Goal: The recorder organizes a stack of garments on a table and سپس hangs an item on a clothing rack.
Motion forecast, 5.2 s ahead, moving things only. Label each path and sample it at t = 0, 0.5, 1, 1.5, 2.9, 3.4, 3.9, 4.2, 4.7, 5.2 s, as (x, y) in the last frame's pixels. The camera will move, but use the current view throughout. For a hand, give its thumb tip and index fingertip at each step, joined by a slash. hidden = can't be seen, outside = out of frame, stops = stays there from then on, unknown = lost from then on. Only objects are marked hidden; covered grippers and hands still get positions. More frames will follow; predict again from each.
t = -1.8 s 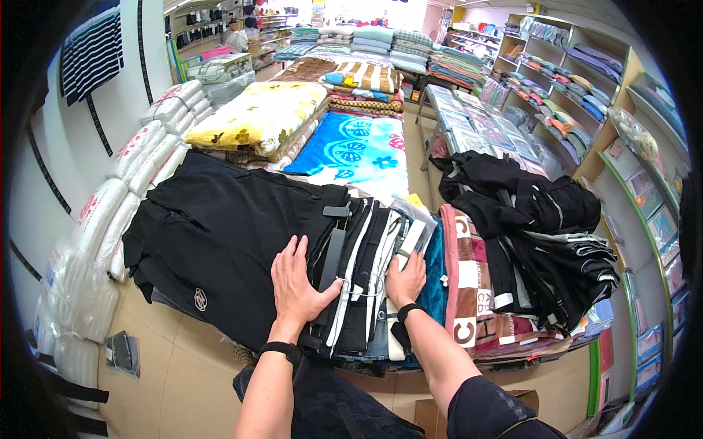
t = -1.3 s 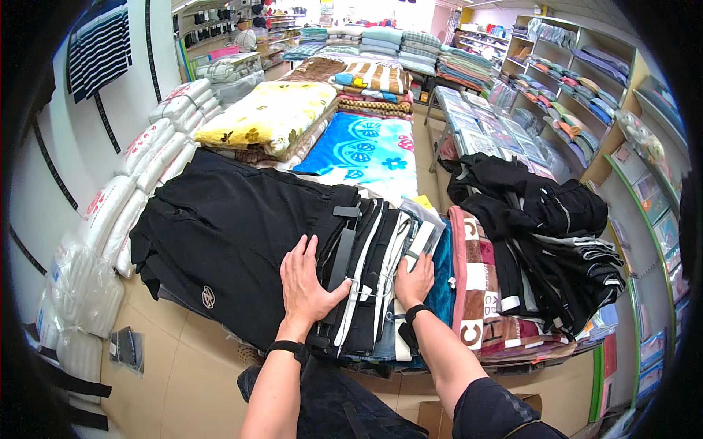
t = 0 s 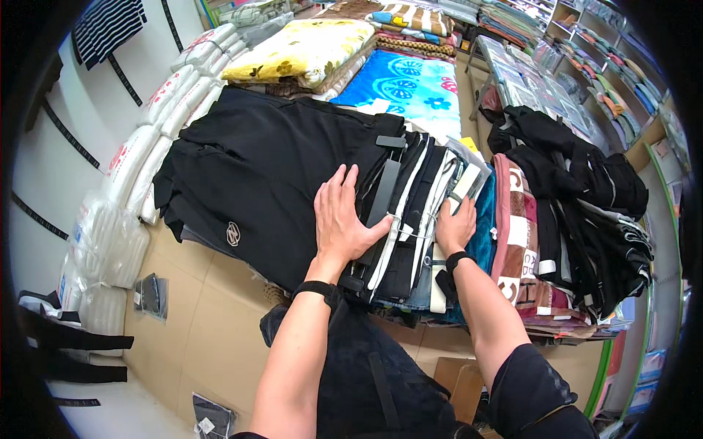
left hand: (385, 216)/(352, 166) (386, 216)/(353, 166) (391, 204)/(355, 164) (401, 191)/(381, 143) (389, 210)/(396, 173) (385, 208)/(392, 173) stops

